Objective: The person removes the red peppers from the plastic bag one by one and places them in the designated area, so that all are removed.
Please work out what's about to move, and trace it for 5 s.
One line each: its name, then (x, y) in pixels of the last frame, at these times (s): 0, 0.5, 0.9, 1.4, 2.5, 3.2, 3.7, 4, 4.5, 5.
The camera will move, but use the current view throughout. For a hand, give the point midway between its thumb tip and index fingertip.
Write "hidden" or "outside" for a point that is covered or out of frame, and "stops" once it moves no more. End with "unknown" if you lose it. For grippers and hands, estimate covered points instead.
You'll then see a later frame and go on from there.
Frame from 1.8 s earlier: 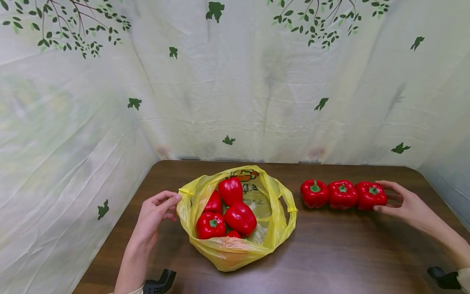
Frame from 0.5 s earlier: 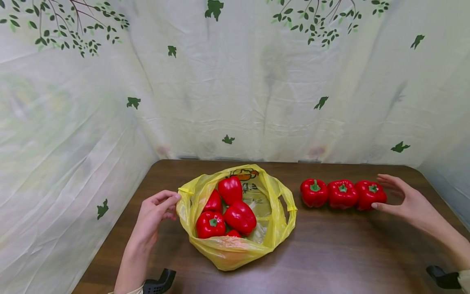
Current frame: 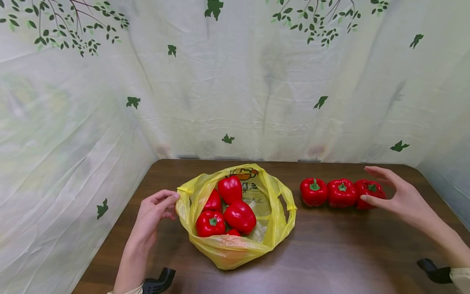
right hand: (356, 182) (336, 183) (317, 186) (292, 198) (247, 207) (231, 213) (228, 212) (227, 211) (231, 210) (234, 207)

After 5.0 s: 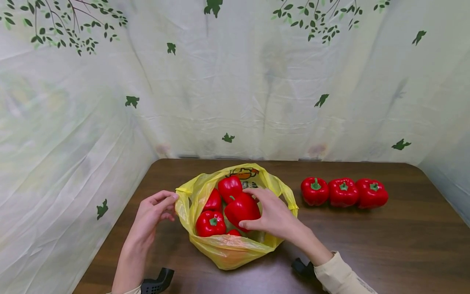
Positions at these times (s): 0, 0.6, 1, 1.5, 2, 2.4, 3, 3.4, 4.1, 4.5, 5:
red bell pepper: (242, 212) (247, 208) (256, 202) (272, 200) (293, 201) (309, 204) (341, 208) (363, 210) (396, 216) (412, 217) (417, 210)
right hand: (234, 206) (245, 207) (256, 202) (272, 201) (292, 202) (308, 207) (340, 211) (361, 210) (391, 217) (409, 217) (415, 209)

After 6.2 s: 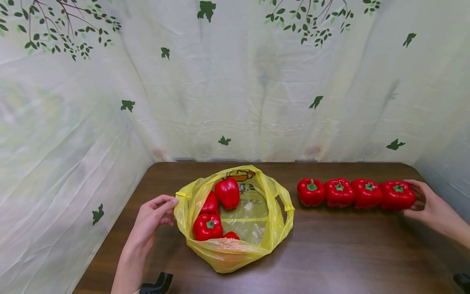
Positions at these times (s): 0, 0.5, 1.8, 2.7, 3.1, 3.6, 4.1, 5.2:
right hand: (395, 197) (395, 196) (365, 182) (311, 186) (289, 188) (262, 188) (237, 182) (218, 185)

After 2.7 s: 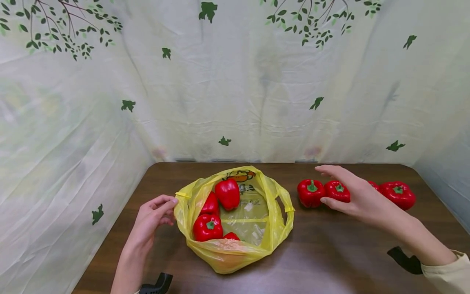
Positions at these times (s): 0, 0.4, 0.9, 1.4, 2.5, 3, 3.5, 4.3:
right hand: (312, 187) (289, 189) (262, 188) (237, 182) (218, 186) (216, 188) (217, 193) (221, 194)

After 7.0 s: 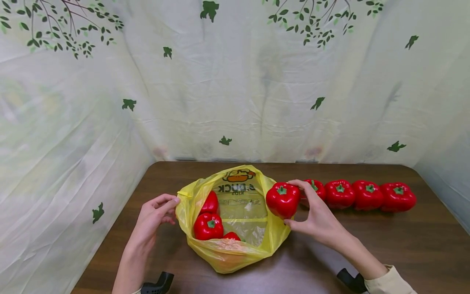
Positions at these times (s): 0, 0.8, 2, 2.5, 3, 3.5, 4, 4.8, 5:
red bell pepper: (283, 200) (314, 220) (323, 226) (322, 218) (321, 214) stops
right hand: (279, 202) (308, 221) (318, 226) (315, 219) (314, 216) (315, 216) (313, 213) (291, 209) (277, 214)

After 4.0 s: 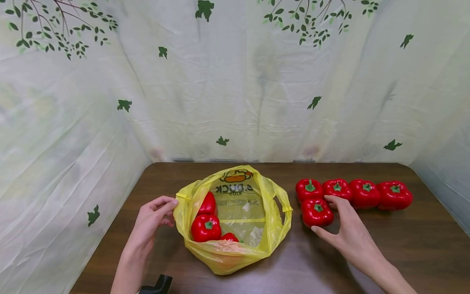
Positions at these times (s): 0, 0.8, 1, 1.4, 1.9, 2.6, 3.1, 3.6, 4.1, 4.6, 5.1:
red bell pepper: (229, 238) (229, 238) (229, 238) (229, 238) (229, 238) (229, 238) (229, 245) (234, 239) (244, 223) (261, 217) (281, 216)
right hand: (311, 213) (289, 209) (274, 214) (251, 219) (228, 226) (218, 240) (219, 244) (225, 240) (235, 224) (253, 215) (271, 217)

